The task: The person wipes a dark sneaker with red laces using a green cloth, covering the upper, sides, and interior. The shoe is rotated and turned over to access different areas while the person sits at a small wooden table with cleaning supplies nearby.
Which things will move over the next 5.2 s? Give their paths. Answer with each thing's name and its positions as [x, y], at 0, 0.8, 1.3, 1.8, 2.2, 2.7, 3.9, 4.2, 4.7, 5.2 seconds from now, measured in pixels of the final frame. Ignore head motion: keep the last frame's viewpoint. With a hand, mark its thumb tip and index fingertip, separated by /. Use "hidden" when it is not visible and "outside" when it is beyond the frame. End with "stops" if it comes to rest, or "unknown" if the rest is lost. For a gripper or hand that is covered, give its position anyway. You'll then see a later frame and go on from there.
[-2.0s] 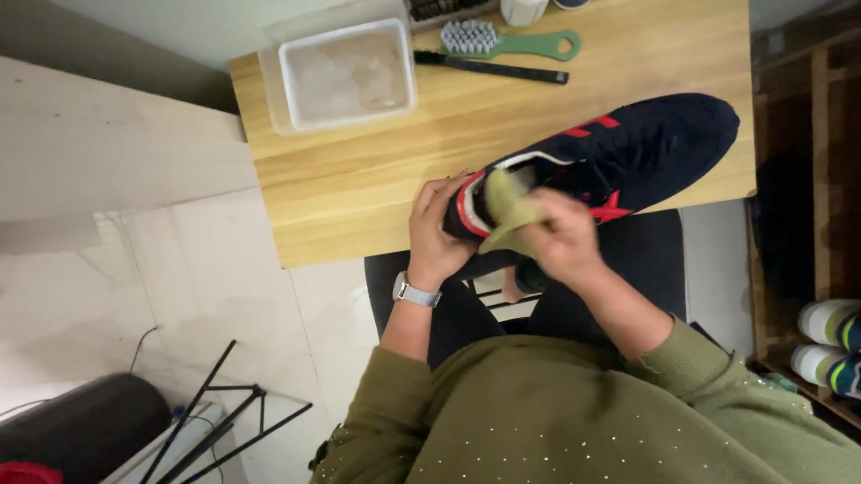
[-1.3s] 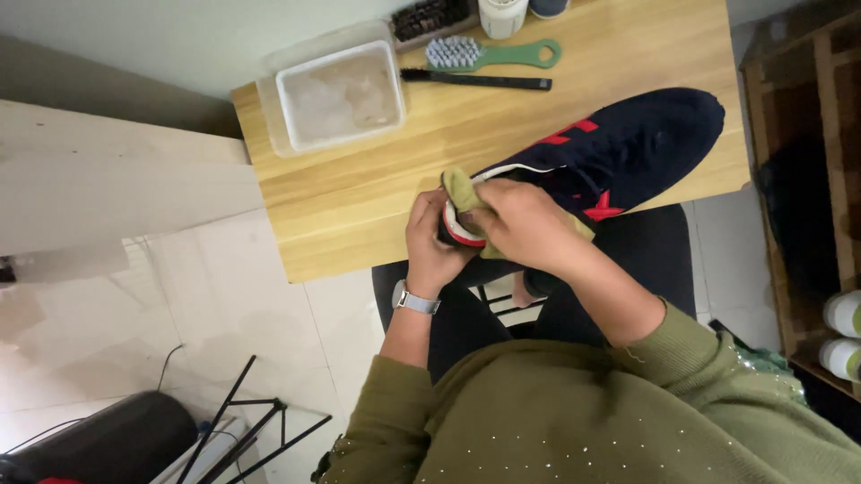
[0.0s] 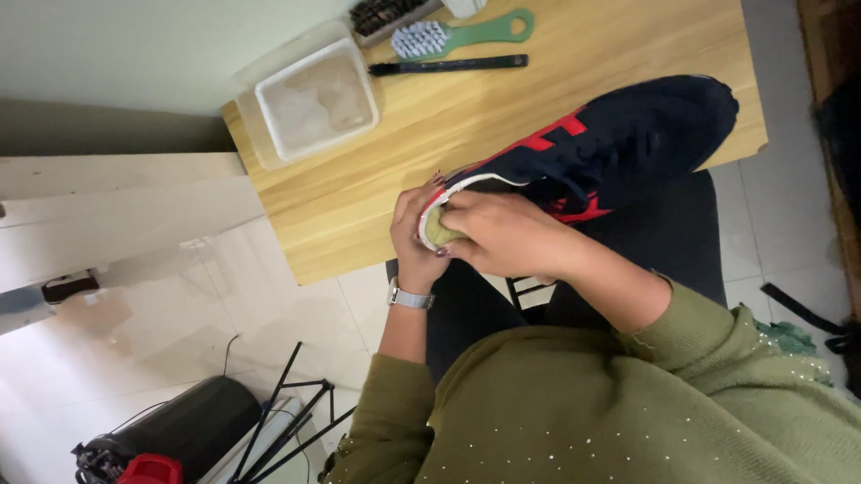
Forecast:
olive green cloth: [441, 226] [470, 207] hidden hidden hidden [598, 238] [520, 245] [502, 247] [513, 240] [518, 241]
left hand: [463, 220]/[441, 186] [476, 226]/[442, 188] [465, 223]/[447, 190] [460, 221]/[445, 189] [472, 227]/[446, 190] [476, 231]/[445, 189] [481, 234]/[446, 188] [482, 235]/[443, 183] [451, 209]/[462, 195] [447, 200]/[448, 201]
right hand: [450, 245]/[450, 231] [483, 224]/[458, 210] [450, 234]/[434, 225] [449, 227]/[450, 223] [463, 220]/[455, 217] [476, 219]/[474, 213] [472, 215]/[453, 209] [471, 209]/[465, 199] [475, 199]/[479, 189] [472, 199]/[480, 189]

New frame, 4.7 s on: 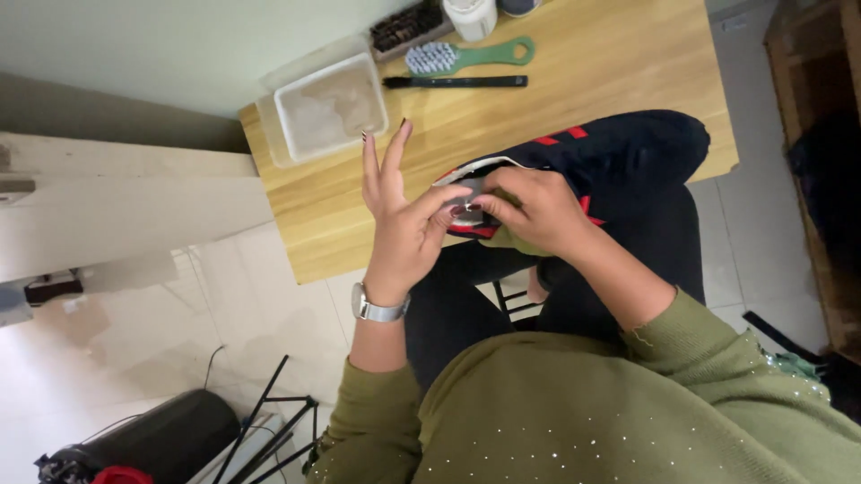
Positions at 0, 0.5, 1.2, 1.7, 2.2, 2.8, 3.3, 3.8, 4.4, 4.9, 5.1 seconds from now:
dark navy sneaker with red stripes: [576, 165] [580, 167] [574, 170] [576, 170] [573, 177] [568, 180] [571, 184] [565, 181] stops
olive green cloth: [511, 241] [516, 241] [514, 240] [510, 226] [500, 219] [524, 261] [523, 256] stops
small white scrap: hidden hidden hidden hidden hidden hidden [454, 231] [454, 224] [454, 213] [355, 139] [335, 119]
left hand: [458, 201]/[468, 191] [453, 195]/[454, 197] [356, 149]/[348, 108] [451, 232]/[457, 228] [446, 237]/[454, 241] [444, 240]/[453, 247] [446, 235]/[455, 240] [448, 236]/[454, 243] [449, 211]/[452, 200] [349, 139]/[355, 135] [318, 129]/[328, 117]
right hand: [478, 201]/[481, 192] [475, 200]/[483, 191] [482, 190]/[482, 188] [487, 209]/[477, 201] [482, 222]/[466, 207] [457, 237]/[455, 228] [458, 230]/[463, 221] [463, 219]/[463, 220] [470, 209]/[456, 209] [475, 208]/[451, 203] [475, 210]/[449, 204]

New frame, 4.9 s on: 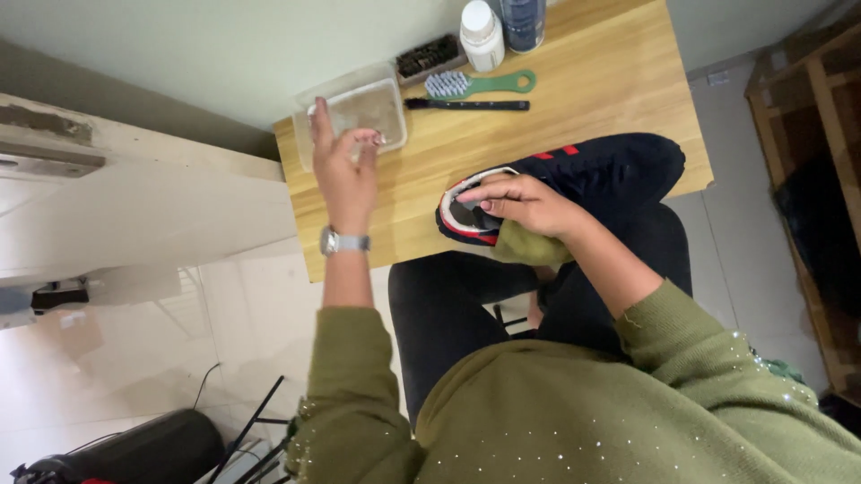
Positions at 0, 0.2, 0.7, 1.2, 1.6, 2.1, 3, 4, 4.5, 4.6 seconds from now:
dark navy sneaker with red stripes: [562, 181] [562, 181] [562, 181] [562, 181] [562, 181] [559, 182] [569, 183] [557, 156] stops
olive green cloth: [529, 246] [529, 246] [527, 246] [527, 246] [529, 247] [571, 243] [583, 240] [526, 252] stops
small white scrap: [381, 138] [362, 126] [363, 126] [347, 132] stops
left hand: [374, 143]/[379, 139] [345, 137]/[355, 127] [340, 149]/[357, 130] [331, 152]/[338, 133] [414, 181]/[404, 147] [452, 210]/[444, 173] [444, 197]/[449, 158] [439, 211]/[439, 168] stops
right hand: [482, 205]/[461, 199] [482, 205]/[460, 199] [481, 206]/[460, 199] [481, 207]/[459, 201] [477, 221]/[470, 217] [553, 194]/[549, 189] [543, 189]/[544, 187] [461, 213]/[465, 207] stops

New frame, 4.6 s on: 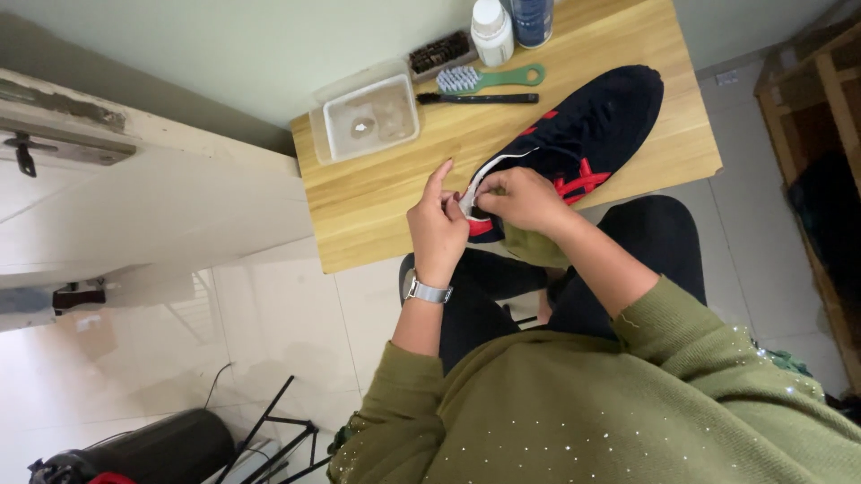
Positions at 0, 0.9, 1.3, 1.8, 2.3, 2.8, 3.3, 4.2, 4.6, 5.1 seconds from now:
left hand: [450, 203]/[450, 161] [452, 201]/[454, 162] [477, 202]/[477, 177] [499, 196]/[493, 177] [456, 169]/[465, 165] [388, 152]/[391, 130] [434, 130]/[436, 124] [438, 129]/[445, 113] [448, 134]/[468, 99] [380, 109]/[379, 64]
right hand: [476, 205]/[477, 199] [476, 203]/[474, 202] [493, 189]/[490, 188] [497, 178]/[493, 187] [513, 157]/[498, 177] [523, 146]/[512, 176] [534, 143]/[521, 167] [533, 147]/[519, 171] [527, 149]/[514, 172] [525, 148]/[513, 172]

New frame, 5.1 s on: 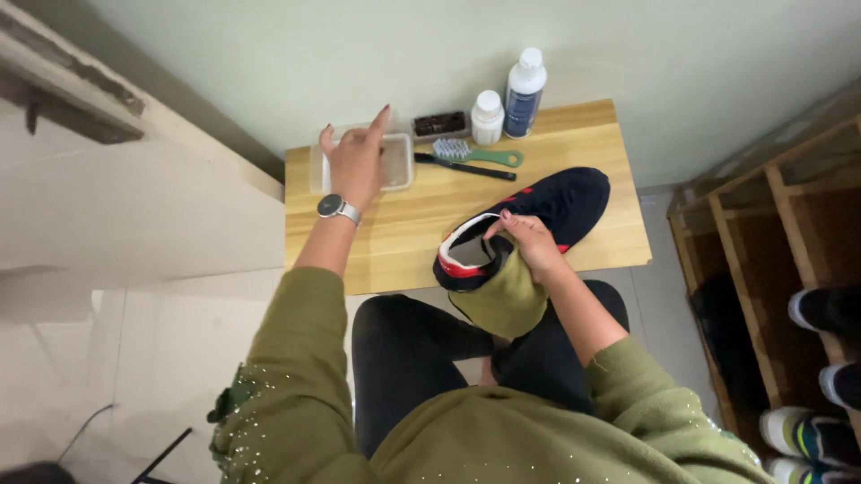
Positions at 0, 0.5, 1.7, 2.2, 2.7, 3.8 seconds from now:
olive green cloth: [504, 298] [503, 299] [502, 298] [507, 292] [504, 281] [579, 238]
left hand: [379, 151]/[391, 113] [355, 163]/[358, 121] [357, 164]/[345, 111] [475, 294]/[444, 213] [478, 290]/[460, 232] [464, 280]/[449, 223]
right hand: [502, 209]/[488, 228] [505, 208]/[490, 227] [505, 207]/[489, 227] [521, 223]/[510, 216] [496, 239]/[503, 235] [632, 184]/[613, 187]

